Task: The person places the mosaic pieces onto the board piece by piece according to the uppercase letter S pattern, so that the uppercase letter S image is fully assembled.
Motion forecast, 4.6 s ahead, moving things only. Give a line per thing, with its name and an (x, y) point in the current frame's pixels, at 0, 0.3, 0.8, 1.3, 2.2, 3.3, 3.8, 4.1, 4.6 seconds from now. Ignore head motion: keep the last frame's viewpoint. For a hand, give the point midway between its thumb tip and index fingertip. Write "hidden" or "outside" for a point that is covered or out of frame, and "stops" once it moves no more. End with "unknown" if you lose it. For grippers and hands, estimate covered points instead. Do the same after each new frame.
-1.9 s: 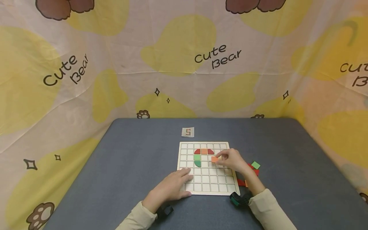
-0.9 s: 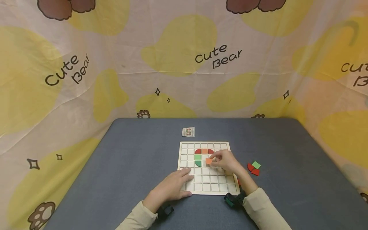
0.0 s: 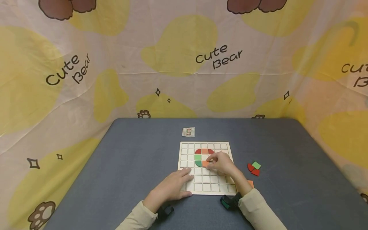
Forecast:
right hand: (204, 165) (204, 165) (204, 165) (205, 165) (215, 167) (229, 172) (235, 177) (238, 180) (238, 182)

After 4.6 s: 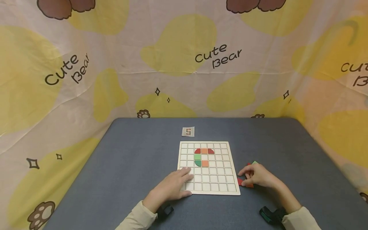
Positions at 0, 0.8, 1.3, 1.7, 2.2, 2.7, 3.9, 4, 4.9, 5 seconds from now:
red quarter-circle tile: (241, 182) (241, 181) (241, 180) (240, 177) (237, 173) (232, 169) (221, 163) (221, 163) (213, 162) (213, 162)
right hand: (238, 181) (238, 183) (239, 182) (238, 180) (235, 175) (230, 172) (220, 165) (219, 165) (211, 164) (210, 164)

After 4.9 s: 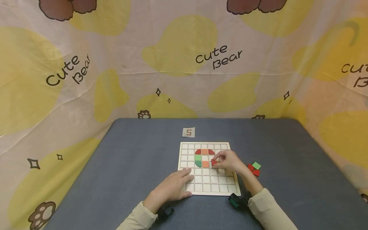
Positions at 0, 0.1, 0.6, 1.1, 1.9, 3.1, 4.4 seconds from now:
right hand: (211, 164) (211, 165) (210, 165) (210, 166) (210, 166) (215, 167) (235, 168)

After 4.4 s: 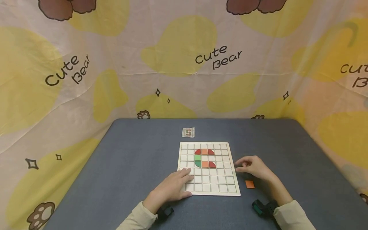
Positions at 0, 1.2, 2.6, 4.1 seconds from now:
light green square tile: hidden (256, 165) (257, 164) (245, 163)
right hand: (234, 168) (252, 166) (256, 166) (244, 165)

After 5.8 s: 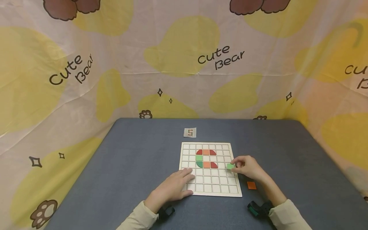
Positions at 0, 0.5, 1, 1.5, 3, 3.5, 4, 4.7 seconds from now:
light green square tile: (230, 166) (226, 168) (221, 170) (218, 171) (215, 172) stops
right hand: (229, 168) (225, 170) (220, 172) (216, 173) (214, 173) (214, 173) (215, 173) (224, 174)

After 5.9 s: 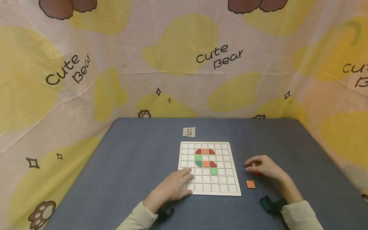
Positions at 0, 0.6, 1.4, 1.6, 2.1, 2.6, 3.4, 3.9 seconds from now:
red quarter-circle tile: (256, 173) (256, 173) (256, 172) (254, 174) (246, 173) stops
right hand: (244, 168) (252, 170) (257, 175) (255, 176) (248, 176) (245, 175) (242, 176) (242, 176)

